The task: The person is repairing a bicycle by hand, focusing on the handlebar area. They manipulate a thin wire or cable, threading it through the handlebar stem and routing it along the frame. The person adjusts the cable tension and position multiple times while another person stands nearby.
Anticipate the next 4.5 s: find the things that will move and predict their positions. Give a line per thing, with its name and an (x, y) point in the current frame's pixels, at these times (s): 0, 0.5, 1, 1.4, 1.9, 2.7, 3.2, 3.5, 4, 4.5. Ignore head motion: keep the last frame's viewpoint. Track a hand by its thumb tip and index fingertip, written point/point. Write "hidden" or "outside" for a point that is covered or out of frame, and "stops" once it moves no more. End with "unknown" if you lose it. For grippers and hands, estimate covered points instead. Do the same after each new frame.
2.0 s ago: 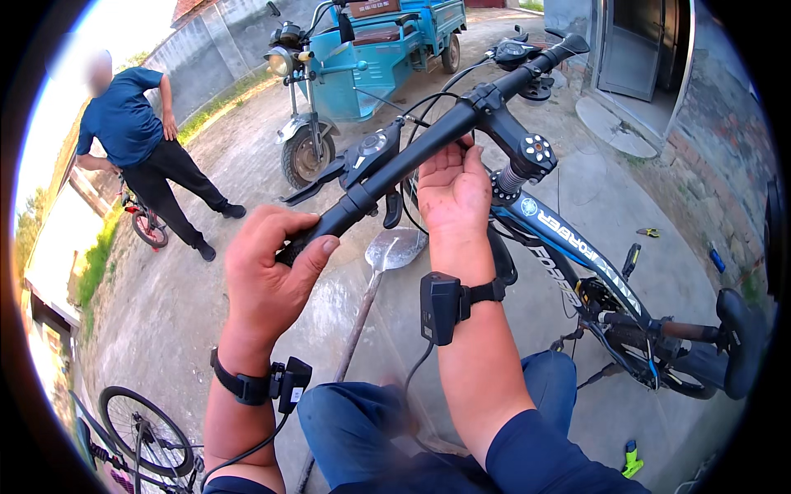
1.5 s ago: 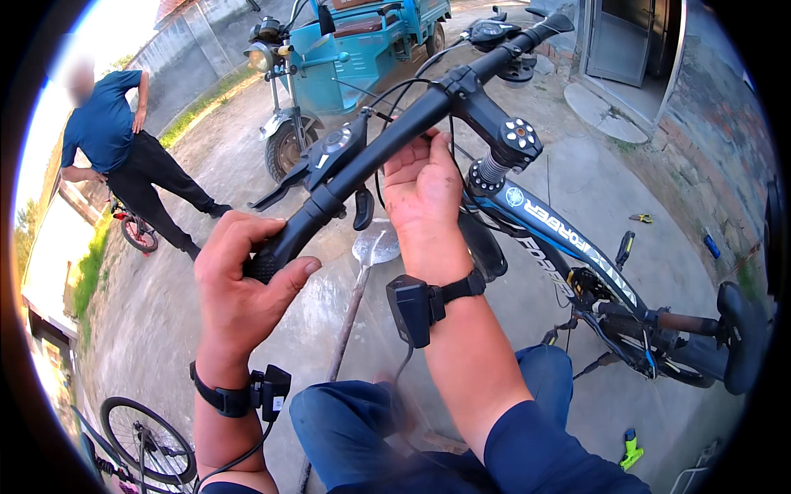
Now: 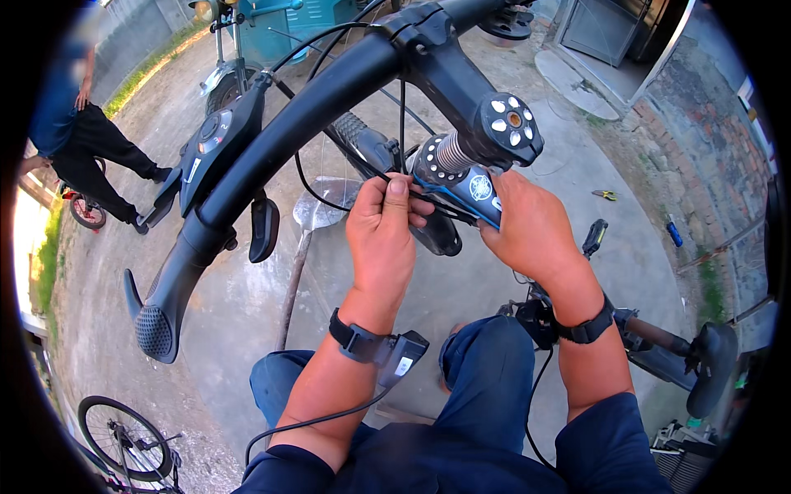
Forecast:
black and blue Forever bicycle: (509, 212) (507, 217) (506, 218) (505, 217) (503, 216) (506, 220) (509, 223) (519, 230) (535, 231) (535, 231)
thin black bicycle cable: (395, 183) (388, 175) (407, 151) (406, 156) (412, 159) (382, 170) (379, 157) (392, 160) stops
left hand: (397, 179)/(410, 183) (382, 171)/(397, 173) (413, 159)/(420, 153) (415, 163)/(417, 156) (419, 172)/(421, 161) (382, 171)/(403, 178) (376, 158)/(399, 168) (369, 143)/(392, 154) (360, 133)/(381, 139) (360, 127)/(382, 132)
right hand: (493, 220)/(491, 181) (487, 226)/(493, 194) (494, 225)/(499, 203) (496, 226)/(498, 198) (485, 225)/(499, 200) (483, 227)/(496, 205) (492, 231)/(492, 197) (495, 233)/(501, 187) (569, 344)/(572, 335) (519, 302)/(512, 298)

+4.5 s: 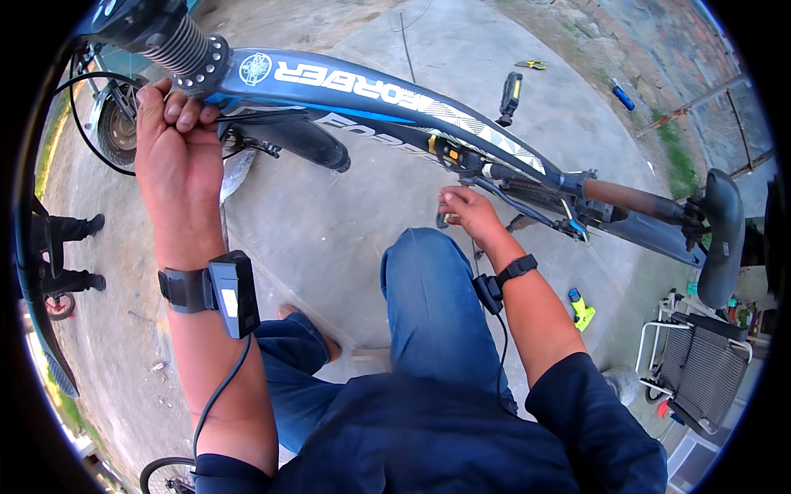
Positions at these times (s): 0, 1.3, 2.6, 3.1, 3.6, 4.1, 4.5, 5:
thin black bicycle cable: (185, 105) (185, 108) (199, 126) (195, 125) (189, 117) (183, 107) (183, 134) (178, 141)
left hand: (144, 91)/(168, 80) (143, 91)/(165, 81) (129, 99)/(148, 119) (135, 94)/(146, 110) (129, 90)/(139, 109) (151, 88)/(163, 87) (127, 101)/(141, 111) (113, 117)/(129, 138)
right hand: (446, 195)/(440, 193) (461, 170)/(450, 164) (453, 173)/(454, 170) (450, 170)/(448, 168) (446, 241)/(441, 245) (515, 267)/(513, 262) (463, 212)/(465, 197) (470, 202)/(472, 193)

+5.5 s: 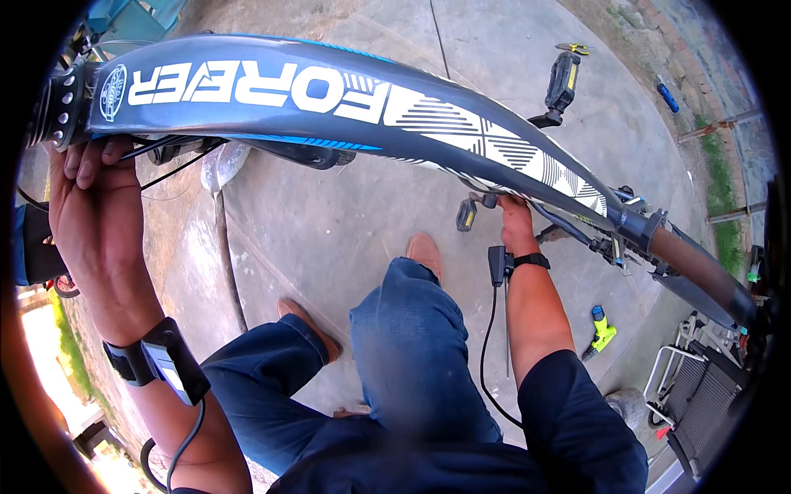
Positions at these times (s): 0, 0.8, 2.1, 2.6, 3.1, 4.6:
black and blue Forever bicycle: (365, 101) (365, 101) (357, 68) (346, 69) (380, 78) (380, 78)
thin black bicycle cable: (127, 154) (119, 167) (141, 148) (136, 160) (161, 181) (173, 128)
left hand: (54, 147)/(68, 149) (55, 154)/(65, 181) (169, 119)/(178, 109) (160, 131)/(170, 122) (177, 158)/(186, 144) (200, 112)/(206, 101)
right hand: (498, 203)/(499, 194) (502, 183)/(496, 174) (374, 114)/(384, 55) (373, 116)/(382, 52) (538, 193)/(573, 124) (568, 195)/(591, 129)

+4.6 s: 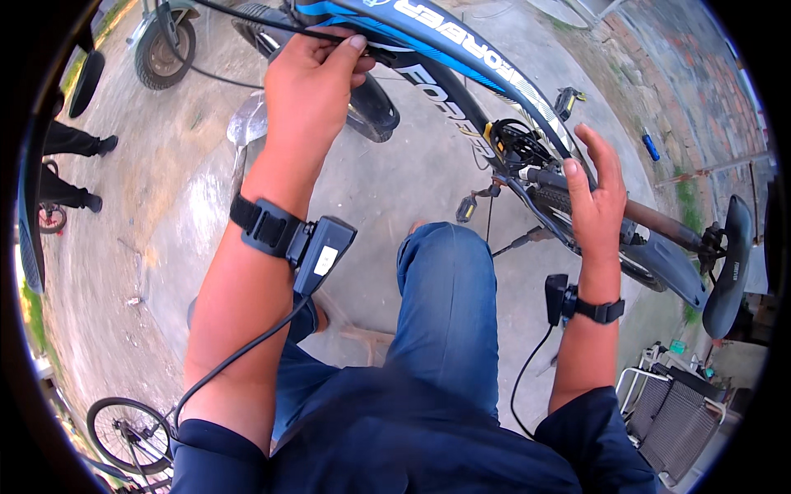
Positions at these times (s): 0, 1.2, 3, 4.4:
black and blue Forever bicycle: (494, 68) (492, 80) (491, 72) (446, 98)
thin black bicycle cable: (334, 38) outside stops
left hand: (360, 39)/(357, 36) (479, 176)/(484, 178) (471, 183)/(477, 183) (446, 177)/(444, 192)
right hand: (569, 160)/(585, 127) (537, 140)/(537, 145) (538, 148)/(538, 152) (553, 139)/(547, 147)

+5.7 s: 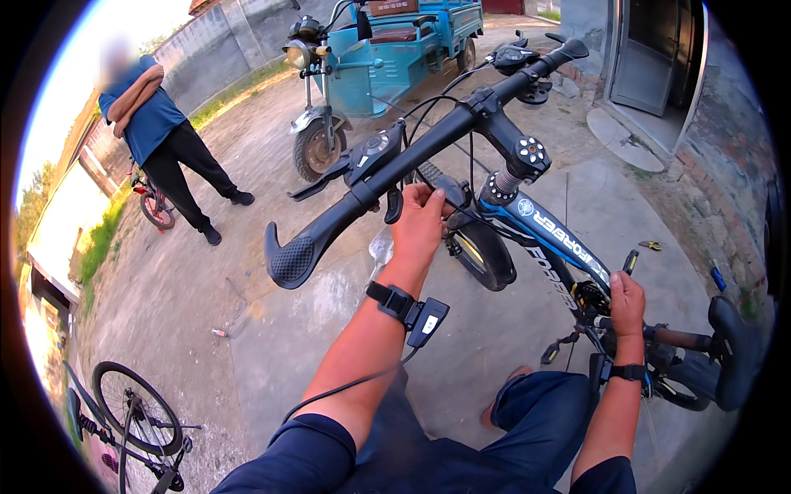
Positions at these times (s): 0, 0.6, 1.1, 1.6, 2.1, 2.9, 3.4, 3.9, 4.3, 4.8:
thin black bicycle cable: (426, 188) (477, 159) (474, 160) (438, 113) (427, 112) (429, 109) (431, 109) (430, 110) (438, 117) (438, 117)
left hand: (441, 190)/(437, 192) (485, 167)/(482, 163) (475, 169)/(475, 156) (455, 175)/(456, 171) (419, 251)/(427, 239) (296, 258)/(307, 240) (305, 256)/(310, 246) (306, 257)/(308, 247) (307, 195)/(307, 182) (416, 118)/(416, 109)
right hand: (614, 276)/(611, 287) (616, 277)/(614, 288) (537, 249)/(529, 238) (461, 135)/(450, 121) (448, 114)/(437, 109) (432, 112)/(421, 111) (432, 112)/(423, 112) (432, 114)/(422, 113) (470, 124)/(448, 117) (484, 188)/(474, 174)

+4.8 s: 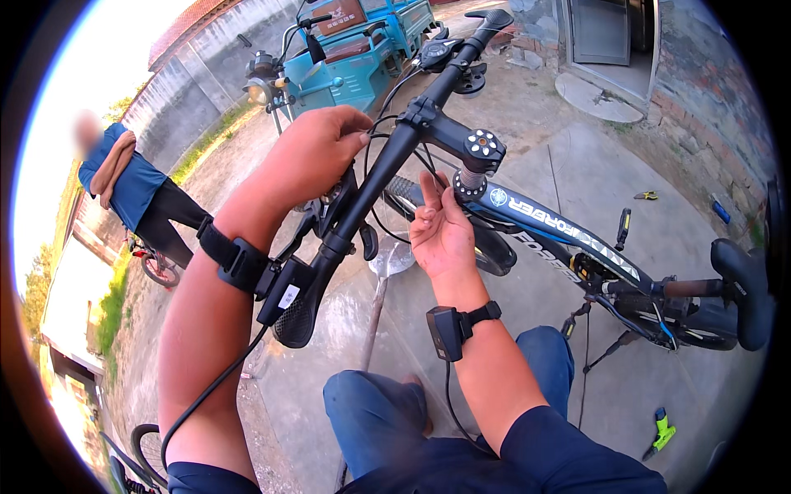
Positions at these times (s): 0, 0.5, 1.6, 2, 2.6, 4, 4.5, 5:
thin black bicycle cable: (381, 135) (378, 145) (402, 148) (409, 159) (351, 133) (382, 135) (375, 144) (351, 139)
left hand: (365, 139)/(365, 129) (370, 150)/(369, 138) (356, 143)/(359, 135) (343, 136)/(343, 133) (270, 160)/(267, 140) (315, 154)/(316, 150) (319, 150)/(318, 149) (344, 151)/(338, 160)
right hand: (454, 187)/(442, 175) (446, 196)/(431, 190) (426, 207)/(407, 211) (563, 291)/(553, 292) (570, 298)/(562, 294) (564, 290)/(557, 285) (563, 290)/(556, 284) (574, 288)/(567, 283)

